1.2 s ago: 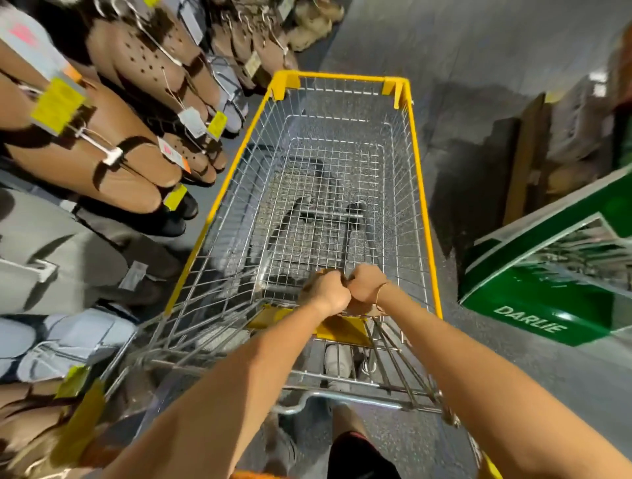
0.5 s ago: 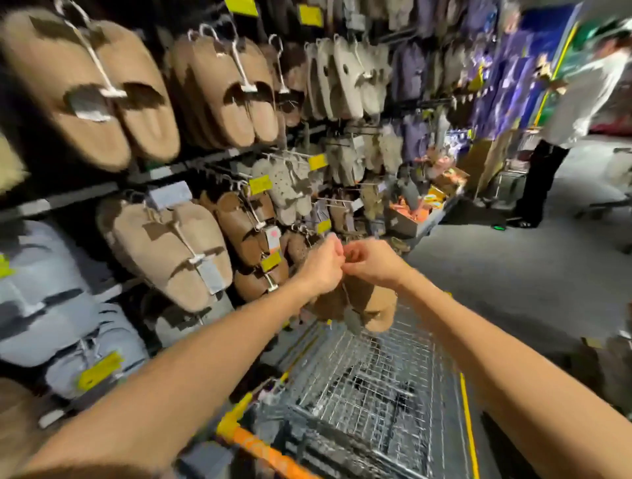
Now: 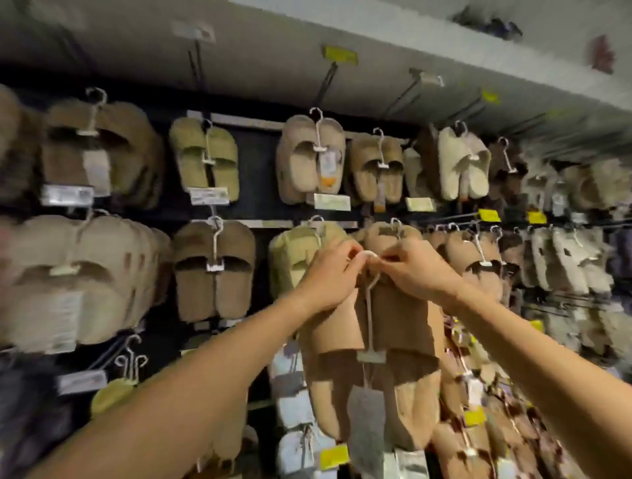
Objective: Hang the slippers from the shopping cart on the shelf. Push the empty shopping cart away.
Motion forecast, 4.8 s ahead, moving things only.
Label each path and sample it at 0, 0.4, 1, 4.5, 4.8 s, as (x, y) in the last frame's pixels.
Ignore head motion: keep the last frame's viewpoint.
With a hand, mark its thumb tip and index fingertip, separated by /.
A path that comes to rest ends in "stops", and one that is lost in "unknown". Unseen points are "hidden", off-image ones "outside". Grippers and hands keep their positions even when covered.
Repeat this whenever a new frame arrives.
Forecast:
tan slippers on a white hanger: (371, 360) (180, 230) (71, 143) hidden hidden
left hand: (366, 252)/(364, 261) (142, 115)/(150, 121) (31, 37)/(43, 46) unknown
right hand: (367, 254)/(379, 276) (161, 103)/(172, 132) (51, 32)/(57, 50) unknown

